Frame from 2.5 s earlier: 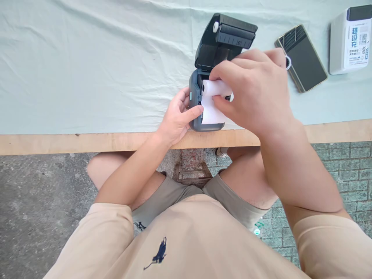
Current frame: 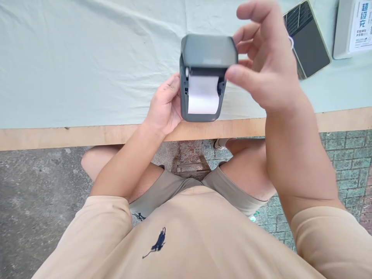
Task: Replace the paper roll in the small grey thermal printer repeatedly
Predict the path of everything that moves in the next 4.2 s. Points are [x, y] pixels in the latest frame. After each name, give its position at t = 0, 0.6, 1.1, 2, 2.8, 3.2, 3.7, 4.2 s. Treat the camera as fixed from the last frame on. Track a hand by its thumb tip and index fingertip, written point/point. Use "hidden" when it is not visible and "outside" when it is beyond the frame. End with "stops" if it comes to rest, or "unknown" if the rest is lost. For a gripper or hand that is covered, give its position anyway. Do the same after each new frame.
small grey thermal printer: [203, 85] [204, 86] [203, 87] [196, 82] [203, 88] [200, 84] [204, 86] [203, 89]
white paper roll with narrow core: [203, 84] [207, 78] [216, 69] [250, 96] stops
white paper roll with wide black core: [291, 43] [291, 43] [278, 50] [268, 55] [212, 76] [199, 75] [204, 100] [203, 108]
left hand: [183, 71]/[191, 80] [185, 72]/[192, 80] [180, 74]/[189, 79] [174, 65]/[186, 76] [186, 74]/[191, 78] [189, 71]/[192, 79] [208, 102]/[193, 81] [202, 82]/[193, 78]
right hand: [215, 78]/[226, 30] [205, 85]/[210, 77] [222, 83]/[211, 70] [256, 70]/[275, 49] [215, 81]/[200, 72] [205, 101]/[203, 105] [237, 10]/[218, 7] [204, 89]/[191, 69]

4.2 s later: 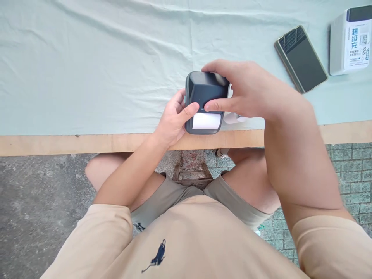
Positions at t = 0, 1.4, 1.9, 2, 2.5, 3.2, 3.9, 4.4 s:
white paper roll with narrow core: [232, 116] [232, 116] [232, 116] [232, 116] [232, 116] [242, 99] [215, 92] [206, 91]
white paper roll with wide black core: [206, 120] [207, 92] [220, 88] [285, 39] [269, 75] stops
left hand: [206, 98]/[197, 92] [189, 86]/[196, 96] [199, 91]/[200, 96] [197, 89]/[199, 96] [198, 87]/[197, 96] [204, 92]/[201, 94] [205, 95]/[201, 91] [210, 109]/[198, 93]
right hand: [207, 102]/[195, 84] [211, 99]/[213, 96] [220, 99]/[216, 92] [240, 78]/[245, 68] [263, 91]/[276, 75] [231, 119]/[224, 102] [214, 100]/[208, 93] [206, 113]/[202, 112]

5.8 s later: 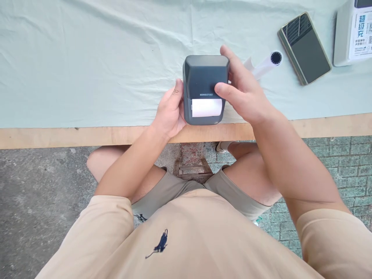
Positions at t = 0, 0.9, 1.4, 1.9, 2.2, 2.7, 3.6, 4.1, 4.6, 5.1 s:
white paper roll with narrow core: [206, 106] [210, 82] [214, 85] [243, 97] stops
white paper roll with wide black core: [267, 65] [267, 65] [267, 65] [267, 65] [267, 65] [315, 23] [209, 78] [208, 80] [211, 106] [209, 107]
left hand: [178, 72]/[195, 82] [189, 74]/[195, 83] [206, 84]/[203, 86] [203, 77]/[199, 88] [200, 76]/[198, 86] [200, 77]/[197, 85] [201, 79]/[198, 85] [208, 103]/[194, 83] [208, 103]/[196, 88] [208, 86]/[199, 87]
right hand: [205, 87]/[203, 50] [209, 85]/[213, 83] [211, 93]/[219, 90] [241, 109]/[241, 99] [261, 78]/[281, 62] [278, 57]/[285, 42] [205, 83]/[203, 86] [214, 82]/[210, 83] [210, 75]/[202, 59] [208, 97]/[192, 74]

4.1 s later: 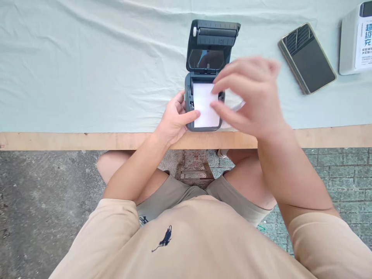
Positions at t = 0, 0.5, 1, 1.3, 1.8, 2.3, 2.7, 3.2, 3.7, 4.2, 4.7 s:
white paper roll with narrow core: [235, 101] [235, 101] [235, 101] [235, 101] [235, 101] [235, 101] [235, 101] [235, 101] [235, 101] [235, 101] [244, 112]
white paper roll with wide black core: [205, 93] [208, 116] [208, 116] [207, 117] [208, 119] [209, 113] [208, 92] [211, 93] [239, 83] [264, 73] [264, 73]
left hand: [206, 113]/[195, 92] [206, 114]/[196, 97] [205, 99]/[199, 96] [188, 89]/[196, 96] [187, 87]/[193, 93] [185, 86]/[192, 92] [187, 87]/[191, 94] [195, 93]/[195, 93] [196, 97]/[196, 93] stops
right hand: [212, 94]/[209, 93] [209, 86]/[202, 71] [209, 105]/[194, 83] [208, 104]/[194, 83] [215, 117]/[190, 73] [216, 107]/[192, 67] [241, 21]/[226, 34] [192, 86]/[194, 90] unknown

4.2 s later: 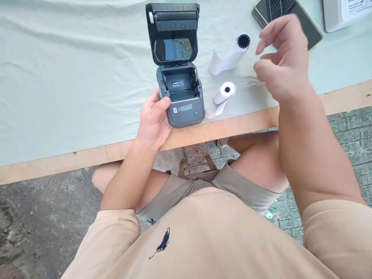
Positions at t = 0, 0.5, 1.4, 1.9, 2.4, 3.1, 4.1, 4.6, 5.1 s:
white paper roll with narrow core: [224, 92] [225, 98] [177, 89] [179, 89] [183, 117] [182, 113] [177, 91] [177, 88] [228, 103]
left hand: [171, 92]/[173, 88] [173, 92]/[176, 88] [172, 91]/[177, 90] [185, 106]/[178, 85] [185, 115]/[177, 90] [161, 83]/[176, 91] [170, 85]/[175, 90] [177, 93]/[180, 87] [179, 97]/[178, 86]
right hand: [247, 79]/[253, 47] [216, 108]/[222, 95] [191, 96]/[187, 91] [204, 41]/[197, 15] unknown

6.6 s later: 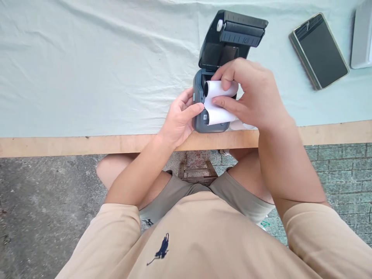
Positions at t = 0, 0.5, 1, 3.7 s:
white paper roll with wide black core: [221, 88] [213, 90] [216, 95] hidden
left hand: [209, 100]/[202, 88] [212, 107]/[200, 86] [211, 114]/[201, 89] [201, 83]/[198, 89]
right hand: [211, 101]/[225, 93] [218, 110]/[221, 119] [241, 41]/[232, 51] unknown

